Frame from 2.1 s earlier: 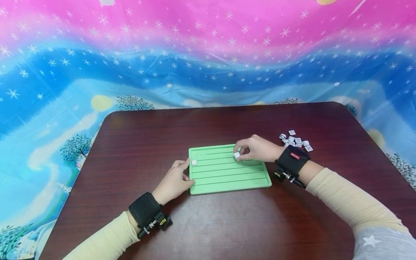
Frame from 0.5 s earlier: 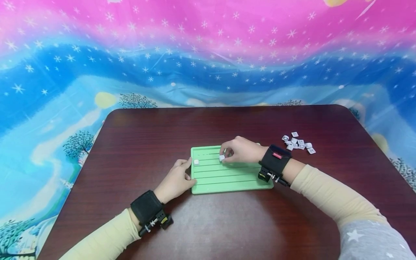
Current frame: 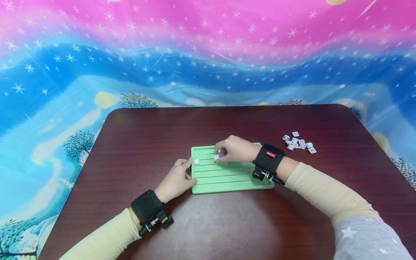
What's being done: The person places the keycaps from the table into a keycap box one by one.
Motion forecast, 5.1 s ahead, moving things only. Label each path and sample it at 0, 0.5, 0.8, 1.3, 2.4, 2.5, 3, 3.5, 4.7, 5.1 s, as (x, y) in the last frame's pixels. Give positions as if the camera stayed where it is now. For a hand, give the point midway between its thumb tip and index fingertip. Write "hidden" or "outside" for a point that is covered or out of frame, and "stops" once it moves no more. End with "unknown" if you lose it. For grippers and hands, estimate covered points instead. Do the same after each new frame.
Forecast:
small white keycap: (216, 157) (208, 158) (205, 159) (202, 160) stops
right hand: (218, 160) (211, 161) (208, 162) (205, 163) (204, 163) (205, 164) (205, 164) (208, 156) (270, 144) (286, 147)

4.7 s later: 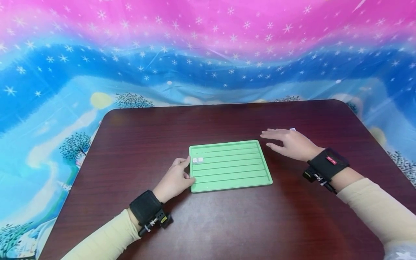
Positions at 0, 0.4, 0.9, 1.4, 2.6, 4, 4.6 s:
small white keycap: (288, 144) (288, 144) (289, 144) (288, 145) (283, 145) (270, 145) (262, 148)
right hand: (268, 142) (283, 144) (291, 146) (289, 146) (283, 146) (271, 148) (263, 150)

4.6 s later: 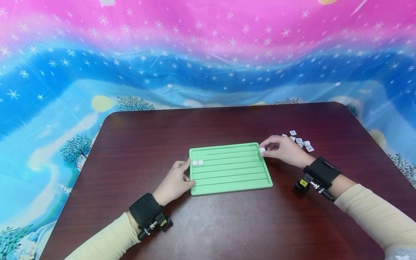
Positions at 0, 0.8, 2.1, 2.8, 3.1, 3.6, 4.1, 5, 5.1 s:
small white keycap: (262, 150) (251, 155) (234, 159) (228, 161) (225, 159) (220, 160) (218, 161) (210, 161) (209, 161)
right hand: (263, 152) (253, 158) (234, 162) (228, 164) (226, 163) (220, 162) (218, 165) (210, 165) (209, 165)

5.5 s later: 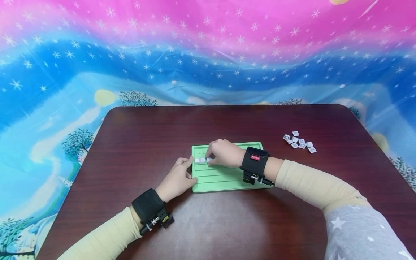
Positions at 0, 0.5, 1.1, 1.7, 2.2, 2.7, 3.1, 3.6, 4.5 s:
right hand: (209, 163) (208, 163) (210, 163) (215, 161) (231, 151) (258, 141) (277, 135) (293, 138) (292, 140)

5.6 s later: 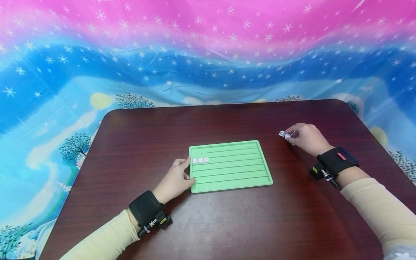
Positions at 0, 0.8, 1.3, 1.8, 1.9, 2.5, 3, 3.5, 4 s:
small white keycap: (287, 136) (282, 137) (275, 140) (265, 143) (263, 144) (252, 147) (247, 149) (241, 151) (235, 152)
right hand: (289, 137) (285, 138) (277, 141) (266, 145) (264, 146) (254, 149) (248, 151) (242, 153) (237, 155)

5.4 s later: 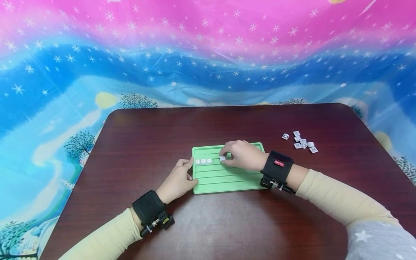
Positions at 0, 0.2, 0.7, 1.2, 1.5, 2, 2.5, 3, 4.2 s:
small white keycap: (222, 158) (220, 158) (215, 160) stops
right hand: (223, 161) (221, 160) (216, 162) (215, 162) (215, 163) (215, 163) (217, 163) (229, 161) (292, 145)

